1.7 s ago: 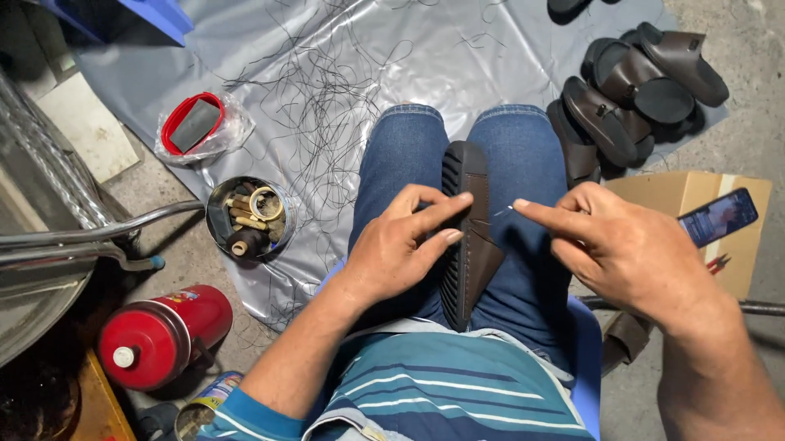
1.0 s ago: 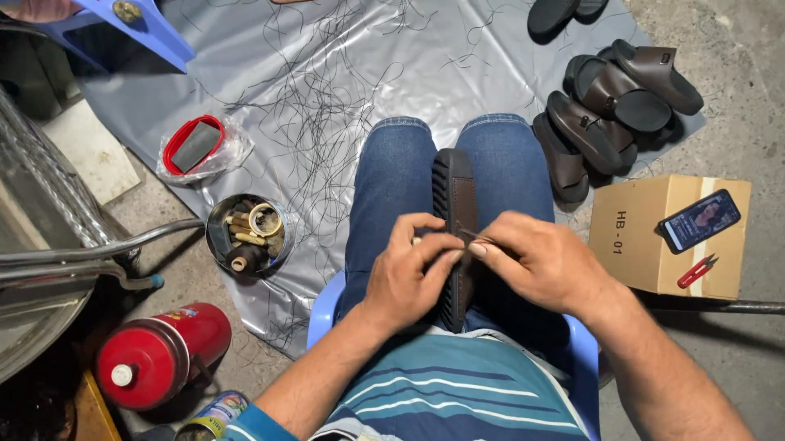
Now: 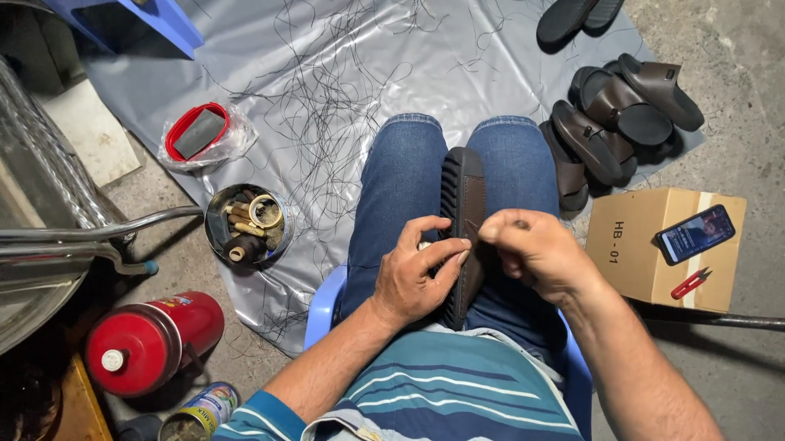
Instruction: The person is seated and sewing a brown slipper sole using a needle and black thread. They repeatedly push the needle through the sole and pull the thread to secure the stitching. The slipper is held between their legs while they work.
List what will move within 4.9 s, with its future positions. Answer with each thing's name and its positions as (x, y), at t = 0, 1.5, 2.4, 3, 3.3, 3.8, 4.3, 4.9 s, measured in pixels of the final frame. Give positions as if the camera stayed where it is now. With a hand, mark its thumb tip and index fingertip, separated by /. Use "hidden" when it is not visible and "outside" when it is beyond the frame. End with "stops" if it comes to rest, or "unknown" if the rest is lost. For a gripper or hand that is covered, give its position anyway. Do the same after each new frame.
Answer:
sewing awl needle: (510, 225) (512, 230) (474, 212) (471, 212) (470, 212) (471, 211) (469, 213) hidden
left hand: (461, 255)/(467, 247) (423, 234)/(434, 232) (459, 235)/(452, 211) (459, 236)/(460, 218) (461, 240)/(457, 219) (472, 248)/(457, 217) (467, 247)/(457, 221) (415, 240)/(424, 240)
right hand: (486, 233)/(488, 238) (495, 237)/(487, 220) (510, 227)/(474, 205) (504, 231)/(476, 205) (493, 218)/(472, 204) (494, 220)/(477, 203) (492, 219)/(475, 205) (496, 229)/(474, 208)

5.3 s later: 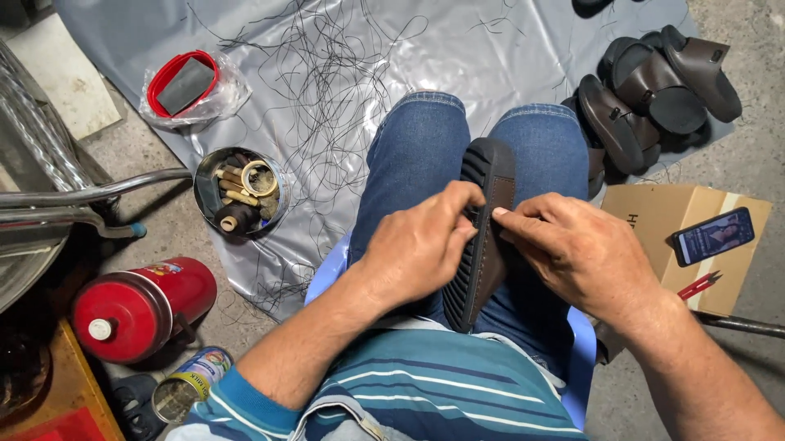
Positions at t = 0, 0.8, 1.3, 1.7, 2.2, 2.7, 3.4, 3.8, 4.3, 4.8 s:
brown slipper with black sole: (482, 234) (488, 241) (487, 239) (488, 241) (493, 226) (488, 214) (486, 219) (488, 220) (476, 214) (483, 215)
sewing awl needle: hidden (548, 225) (536, 249) (536, 225) (550, 206) (534, 206) (495, 206) (493, 203) (490, 198) (525, 192)
black sewing thread: hidden (512, 217) (505, 237) (515, 224) (475, 217) (442, 211) hidden hidden (465, 211) (497, 204)
left hand: (462, 228)/(475, 204) (500, 220)/(505, 213) (476, 267)/(484, 259) (451, 241)/(467, 212) (478, 247)/(484, 199) (314, 163)/(314, 169) (482, 233)/(471, 208) (480, 234)/(481, 210) (448, 231)/(452, 214) (460, 208)/(463, 181)
right hand: (519, 240)/(496, 214) (527, 235)/(528, 199) (524, 255)/(521, 251) (531, 227)/(535, 202) (518, 203)/(514, 196) (559, 223)/(528, 185) (537, 222)/(498, 199) (529, 225)/(500, 197) (507, 215)/(501, 196) (515, 222)/(499, 193)

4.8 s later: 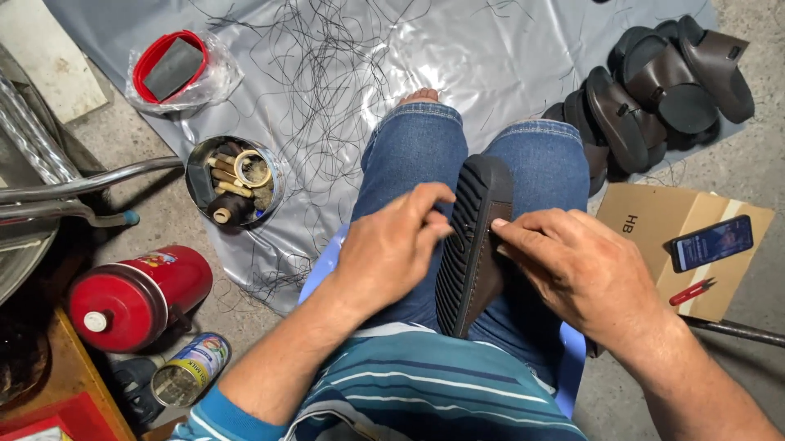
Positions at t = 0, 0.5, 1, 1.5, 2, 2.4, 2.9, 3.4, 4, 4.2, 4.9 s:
brown slipper with black sole: (477, 245) (485, 251) (490, 256) (486, 252) (482, 253) (482, 253) (482, 253) (478, 255) (481, 251) (482, 244) (476, 244)
sewing awl needle: (521, 224) (555, 218) (564, 231) (540, 254) (535, 244) (542, 245) (550, 248) (493, 226) (495, 222) (496, 221) (522, 217)
small white thread bobbin: hidden hidden (455, 229) (442, 252) (436, 262) (431, 273) hidden hidden (442, 258) (441, 254) hidden
black sewing thread: (492, 234) (529, 230) (509, 232) (503, 234) (498, 236) (474, 233) (446, 229) hidden hidden hidden hidden
left hand: (453, 237)/(458, 210) (490, 263)/(503, 208) (491, 228)/(498, 219) (480, 267)/(488, 257) (442, 256)/(454, 239) (469, 293)/(475, 238) (333, 192)/(356, 197) (477, 263)/(470, 228) (477, 258)/(481, 234) (478, 257)/(478, 231) (462, 260)/(476, 255)
right hand: (509, 256)/(494, 225) (612, 257)/(568, 209) (522, 240)/(515, 225) (520, 258)/(520, 260) (521, 240)/(518, 229) (505, 223)/(502, 219) (547, 270)/(532, 214) (539, 249)/(499, 219) (527, 239)/(501, 218) (517, 235)/(501, 218) (523, 242)/(497, 217)

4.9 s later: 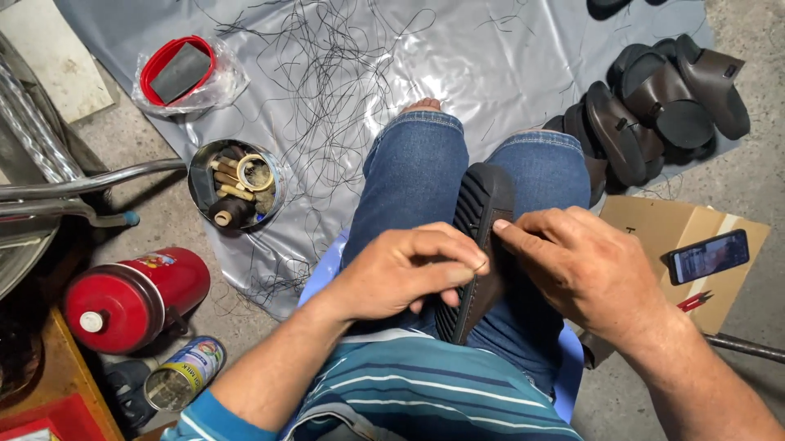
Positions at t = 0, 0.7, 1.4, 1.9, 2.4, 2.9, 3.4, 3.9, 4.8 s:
sewing awl needle: (523, 224) (548, 221) (503, 252) (521, 238) (541, 223) (556, 239) (496, 220) (499, 222) (495, 214)
small white thread bobbin: hidden hidden (436, 244) (438, 256) (440, 272) (442, 263) (443, 255) hidden hidden
black sewing thread: hidden (528, 225) (486, 242) (494, 235) hidden hidden hidden hidden (468, 228)
left hand: (464, 265)/(478, 260) (501, 259)/(512, 205) (475, 267)/(481, 254) (453, 253)/(457, 214) (471, 299)/(483, 243) (370, 214)/(398, 201) (480, 257)/(473, 220) (480, 252)/(478, 226) (444, 239)/(451, 230)
right hand: (524, 249)/(499, 223) (607, 267)/(564, 214) (505, 256)/(518, 250) (571, 241)/(584, 192) (515, 218)/(511, 209) (543, 257)/(530, 214) (544, 239)/(501, 214) (544, 241)/(504, 212) (518, 231)/(508, 216)

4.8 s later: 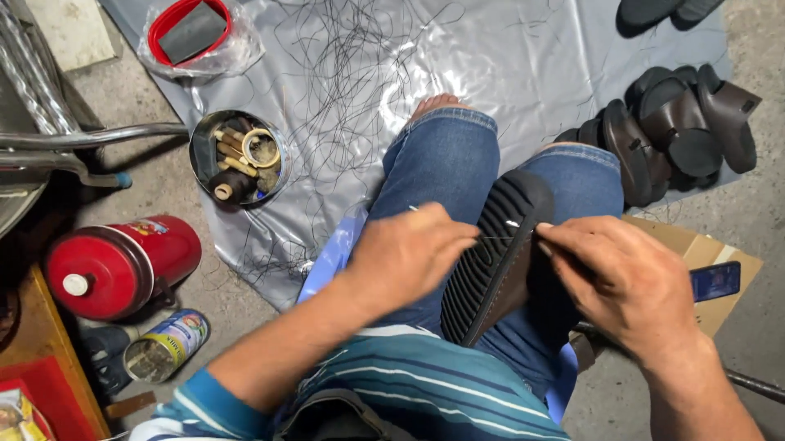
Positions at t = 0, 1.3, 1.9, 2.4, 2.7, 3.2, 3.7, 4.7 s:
brown slipper with black sole: (497, 257) (516, 273) (514, 273) (509, 272) (509, 272) (509, 272) (509, 272) (505, 262)
sewing awl needle: (525, 227) (613, 262) (543, 253) (572, 255) (585, 242) (583, 257) (539, 226) (533, 222)
small white thread bobbin: hidden hidden (472, 249) (494, 271) (515, 292) (463, 236) (426, 197) hidden
black sewing thread: (493, 238) (564, 247) (527, 247) (547, 268) hidden hidden hidden hidden
left hand: (467, 246)/(475, 237) (542, 246)/(549, 233) (510, 268)/(521, 260) (475, 258)/(490, 228) (505, 326)/(538, 320) (466, 245)/(494, 218) (491, 251)/(494, 212) (508, 259)/(512, 239)
right hand: (546, 247)/(538, 230) (589, 280)/(600, 197) (540, 270)/(544, 266) (553, 257)/(557, 234) (552, 237)/(547, 222) (558, 254)/(549, 217) (585, 250)/(547, 222) (563, 238)/(536, 218)

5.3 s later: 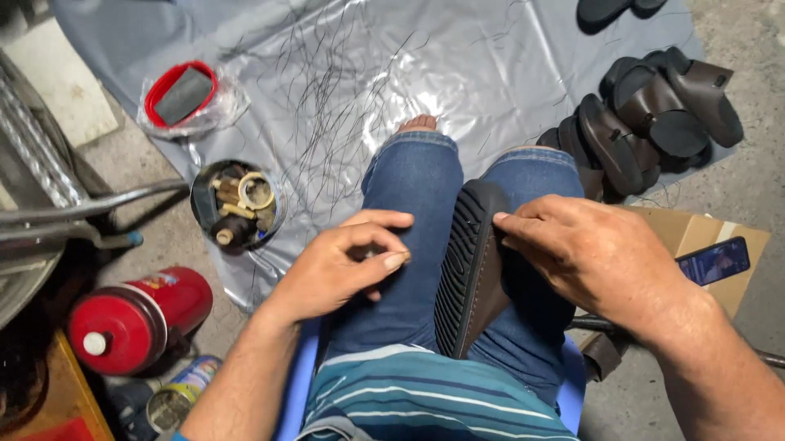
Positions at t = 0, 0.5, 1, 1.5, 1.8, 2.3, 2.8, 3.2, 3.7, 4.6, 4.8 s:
brown slipper with black sole: (472, 267) (473, 269) (476, 278) (485, 281) (484, 282) (481, 281) (504, 306) (490, 282) (480, 285) (481, 279) (476, 278)
sewing awl needle: hidden hidden (550, 213) (527, 233) (513, 245) (532, 240) (537, 222) (546, 227) hidden hidden hidden
small white thread bobbin: hidden hidden hidden (446, 230) (445, 248) (454, 277) (471, 327) hidden hidden hidden hidden
black sewing thread: hidden hidden (523, 221) (507, 235) (498, 243) (509, 257) hidden hidden hidden hidden hidden
left hand: (400, 258)/(406, 253) (460, 243)/(458, 210) (498, 253)/(507, 199) (490, 247)/(498, 240) (484, 260)/(492, 254) (453, 259)/(464, 229) (438, 390)/(469, 395) (456, 256)/(484, 219) (333, 199)/(349, 227) (478, 262)/(492, 205) (480, 261)/(493, 204)
right hand: (519, 246)/(495, 215) (510, 245)/(494, 216) (613, 262)/(558, 212) (512, 254)/(517, 260) (512, 254)/(517, 250) (538, 244)/(537, 218) (516, 212)/(509, 205) (521, 219)/(516, 215) (577, 241)/(570, 190) (532, 265)/(502, 234) (524, 270)/(501, 233)

